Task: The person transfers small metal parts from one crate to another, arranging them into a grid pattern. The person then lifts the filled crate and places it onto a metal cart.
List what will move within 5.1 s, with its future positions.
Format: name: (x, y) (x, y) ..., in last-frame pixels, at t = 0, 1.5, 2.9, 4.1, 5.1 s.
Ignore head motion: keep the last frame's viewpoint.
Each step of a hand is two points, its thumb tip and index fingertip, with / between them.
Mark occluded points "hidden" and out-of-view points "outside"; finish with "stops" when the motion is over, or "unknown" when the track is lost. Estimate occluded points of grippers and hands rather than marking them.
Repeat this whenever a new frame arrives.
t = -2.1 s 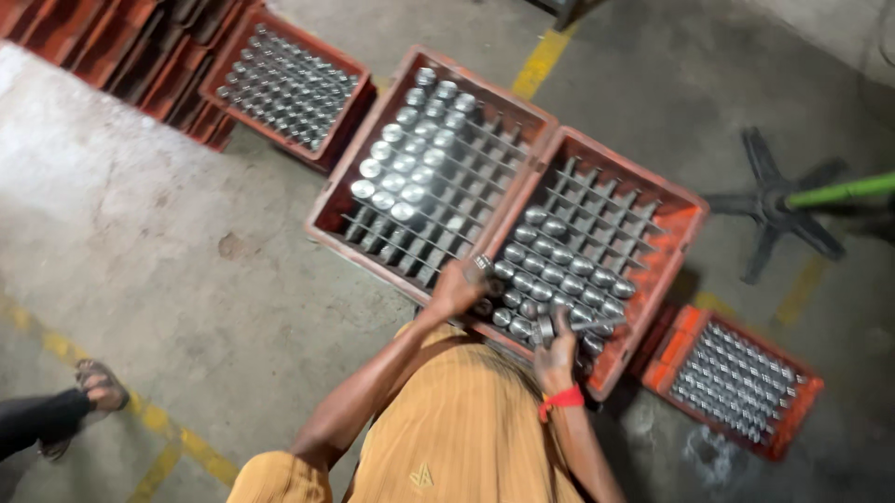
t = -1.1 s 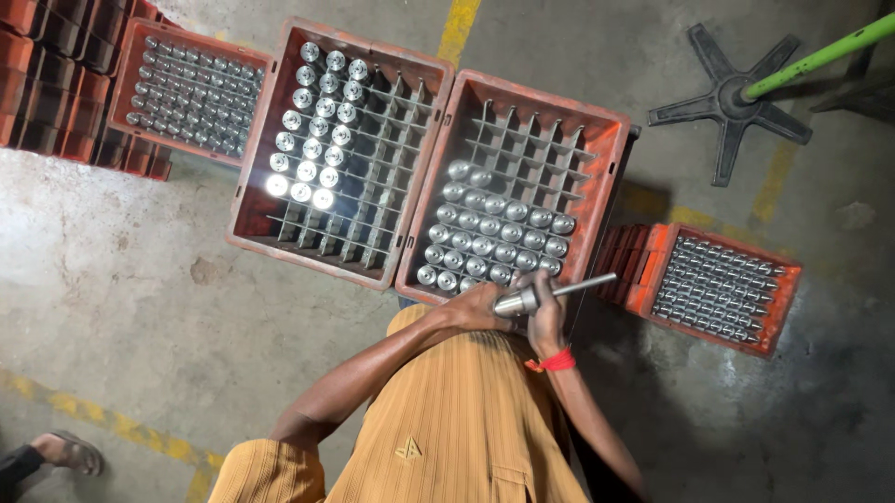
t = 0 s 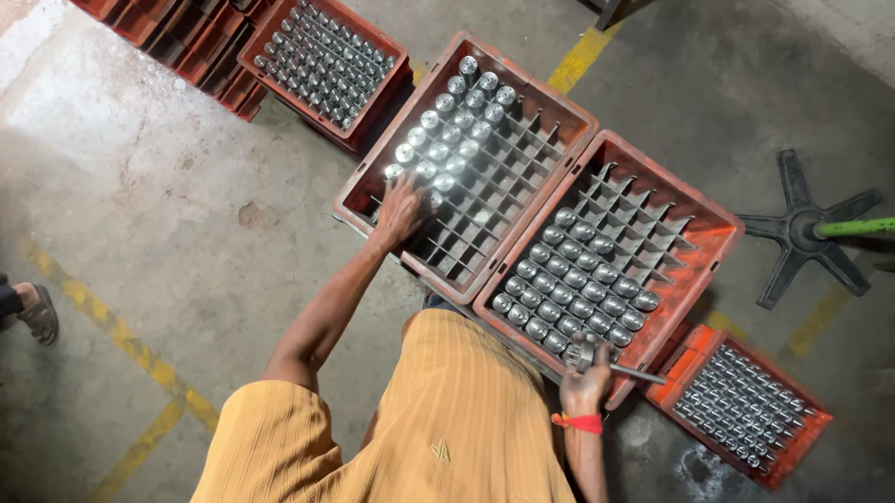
metal gauge tool with rod handle: (601, 363) (635, 381) (589, 330) (624, 385) (593, 331)
shiny metal cylinder: (432, 200) (608, 252) (632, 254) stops
shiny metal cylinder: (413, 186) (413, 186) (548, 331) (652, 267) (652, 267)
shiny metal cylinder: (394, 173) (394, 173) (394, 173) (394, 173) (548, 330)
left hand: (428, 219)/(433, 184) (583, 254)/(624, 236) (537, 345)/(542, 328) (437, 188)/(434, 161) (539, 341)/(550, 316)
right hand: (611, 343)/(597, 341) (648, 361)/(640, 359) (595, 311)/(587, 312) (635, 361)/(624, 359) (599, 309)/(591, 310)

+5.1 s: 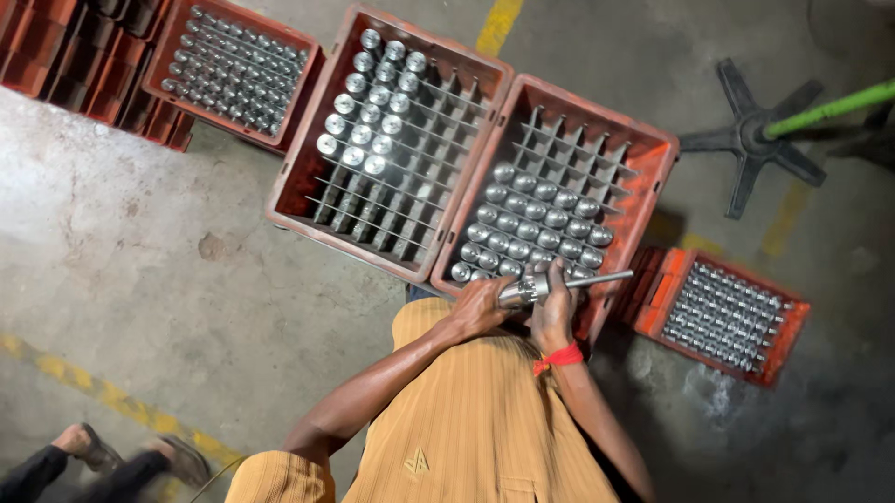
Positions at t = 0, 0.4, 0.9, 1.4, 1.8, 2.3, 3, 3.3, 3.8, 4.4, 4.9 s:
metal gauge tool with rod handle: (558, 285) (583, 307) (612, 329) (590, 316) (566, 310) (543, 280) (618, 308) (589, 317) (575, 305) (559, 274) (569, 294)
shiny metal cylinder: (513, 295) (532, 307) (600, 217) (609, 215) stops
shiny metal cylinder: (373, 165) (373, 165) (373, 165) (373, 165) (370, 170) (504, 292) (509, 158) (514, 149) stops
shiny metal cylinder: (352, 155) (352, 155) (352, 155) (352, 155) (352, 155) (352, 155) (352, 155) (352, 155) (352, 155) (498, 276) (524, 298)
left hand: (509, 308)/(514, 281) (535, 331)/(531, 298) (577, 226)/(598, 204) (388, 174)/(373, 145) (397, 180)/(378, 157) (505, 309)/(503, 287) (502, 165)/(519, 127) (491, 169)/(503, 156) (371, 172)/(353, 141) (501, 287)/(503, 270) (527, 324)/(525, 283)
right hand: (559, 262)/(552, 265) (586, 289)/(581, 286) (620, 306)/(612, 305) (592, 294)/(585, 294) (567, 285)/(559, 285) (543, 257)/(535, 264) (625, 283)/(616, 285) (592, 294)/(589, 291) (578, 284)/(572, 282) (559, 253)/(554, 254) (570, 272)/(562, 275)

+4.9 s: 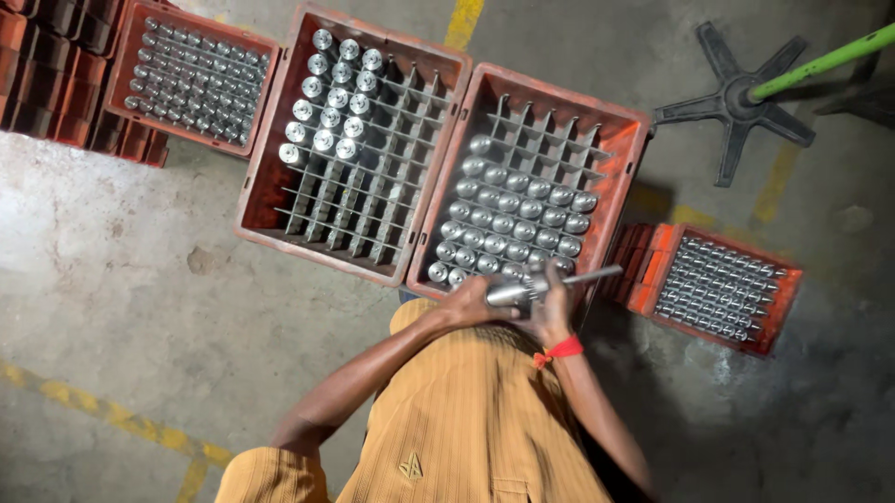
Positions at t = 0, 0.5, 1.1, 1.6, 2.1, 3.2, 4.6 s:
metal gauge tool with rod handle: (555, 284) (588, 294) (558, 284) (532, 274) (532, 286) (574, 297) (612, 290)
shiny metal cylinder: (506, 293) (497, 155) (502, 149) stops
shiny metal cylinder: (289, 152) (289, 152) (293, 152) (399, 212) (498, 299) (524, 156) (524, 156)
shiny metal cylinder: (345, 148) (345, 148) (345, 148) (345, 148) (345, 148) (345, 148) (528, 190)
left hand: (514, 318)/(509, 276) (485, 167)/(513, 136) (320, 158)/(308, 139) (436, 219)/(424, 209) (504, 321)/(505, 302) (374, 148)/(357, 125) (535, 209)/(530, 167)
right hand: (554, 261)/(546, 265) (591, 270)/(583, 271) (561, 262)/(551, 265) (528, 254)/(522, 252) (523, 266)/(510, 281) (574, 276)/(570, 276) (622, 264)/(607, 270)

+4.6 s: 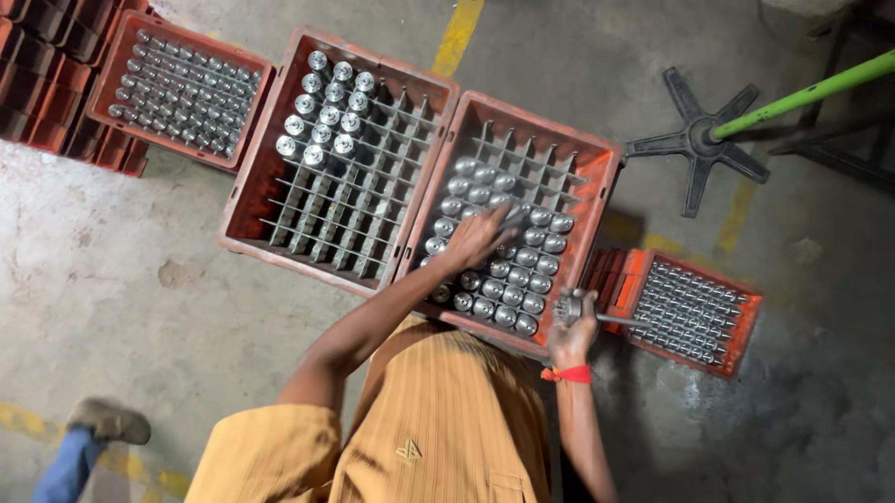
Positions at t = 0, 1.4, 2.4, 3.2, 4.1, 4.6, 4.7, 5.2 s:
metal gauge tool with rod handle: (587, 314) (516, 293) (589, 319) (555, 327) (507, 309) (600, 325) (590, 328) (566, 342)
shiny metal cylinder: (509, 215) (533, 189) stops
shiny metal cylinder: (313, 155) (427, 239) (538, 200) (560, 198) stops
shiny metal cylinder: (287, 145) (287, 145) (287, 145) (298, 150) (477, 312) (547, 207) (569, 201) (575, 204)
left hand: (515, 234)/(511, 194) (448, 252)/(435, 251) (537, 204)/(559, 178) (327, 156)/(300, 140) (479, 336)/(480, 314) (548, 224)/(546, 185) (564, 215)/(577, 180) (418, 182)/(414, 165)
right hand: (596, 290)/(582, 295) (513, 271)/(507, 272) (597, 293)/(585, 296) (557, 307)/(550, 310) (503, 285)/(489, 299) (610, 301)/(596, 302) (600, 303)/(585, 306) (572, 318)/(564, 319)

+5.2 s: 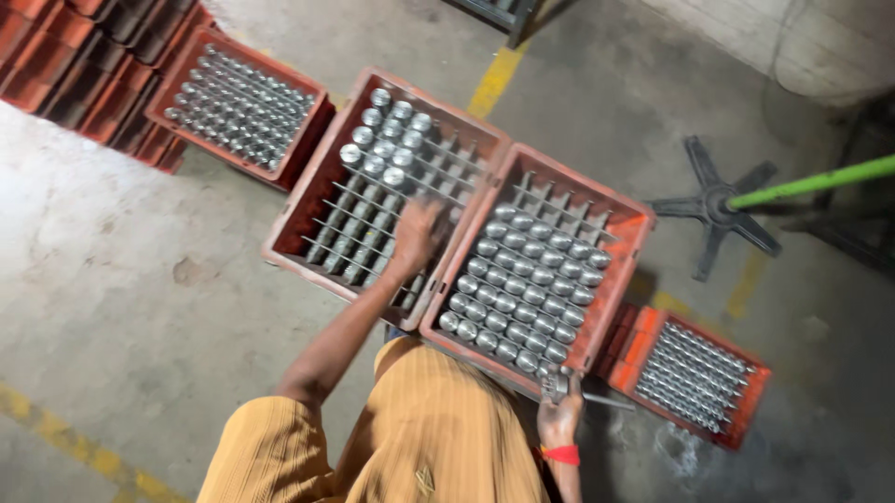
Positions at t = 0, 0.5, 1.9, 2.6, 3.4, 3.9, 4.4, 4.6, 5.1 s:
metal gauge tool with rod handle: (573, 391) (552, 374) (573, 363) (555, 373) (521, 349) (599, 366) (573, 393) (570, 386) (548, 363)
shiny metal cylinder: (394, 176) (388, 175) (510, 188) (516, 193) stops
shiny metal cylinder: (373, 165) (373, 165) (373, 165) (375, 168) (489, 353) (512, 197) (525, 173) stops
shiny metal cylinder: (351, 154) (351, 154) (351, 154) (351, 154) (351, 154) (351, 154) (351, 154) (357, 154) (387, 230)
left hand: (450, 218)/(449, 202) (413, 191)/(395, 166) (508, 190)/(520, 173) (393, 177)/(384, 153) (488, 375)/(490, 360) (494, 218)/(511, 174) (418, 201)/(412, 171) (361, 147)/(355, 129) (385, 212)/(398, 215)
right hand: (581, 368)/(573, 368) (557, 351)/(549, 351) (580, 338)/(568, 340) (557, 353)/(554, 350) (517, 324)/(503, 339) (610, 342)/(596, 343) (581, 375)/(580, 371) (576, 364)/(569, 364) (548, 342)/(545, 339)

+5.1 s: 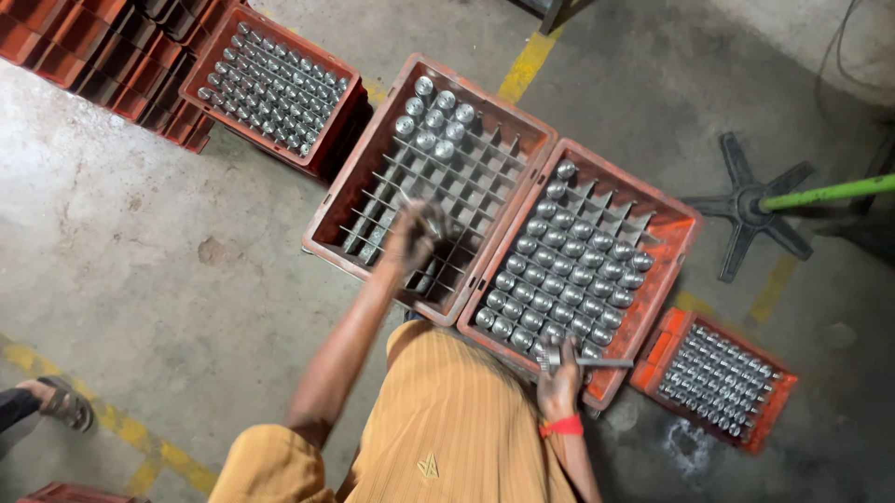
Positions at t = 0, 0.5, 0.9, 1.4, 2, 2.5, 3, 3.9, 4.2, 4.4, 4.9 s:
metal gauge tool with rod handle: (569, 361) (548, 341) (620, 356) (589, 380) (580, 378) (559, 326) (590, 346) (598, 400) (588, 386) (572, 365) (553, 344)
shiny metal cylinder: (427, 224) (523, 345) (541, 277) (577, 203) stops
shiny metal cylinder: (443, 148) (443, 148) (443, 148) (443, 148) (443, 153) (516, 326) (537, 323) (586, 182) stops
shiny metal cylinder: (425, 140) (425, 140) (425, 140) (425, 140) (425, 140) (425, 140) (425, 140) (427, 137) (428, 141) (446, 189) (527, 345)
left hand: (417, 202)/(429, 206) (516, 365)/(516, 345) (537, 283)/(527, 250) (525, 201)/(541, 180) (454, 167)/(434, 140) (506, 340)/(511, 313) (532, 344)/(531, 309) (440, 149)/(428, 120) (443, 155)/(428, 128) (469, 202)/(459, 188) (521, 365)/(523, 345)
right hand: (570, 339)/(567, 336) (545, 317)/(528, 330) (629, 334)/(619, 335) (598, 358)/(592, 353) (588, 357)/(580, 354) (562, 307)/(553, 308) (596, 327)/(594, 327) (609, 378)/(597, 375) (595, 364)/(588, 364) (573, 345)/(569, 342) (553, 319)/(537, 328)

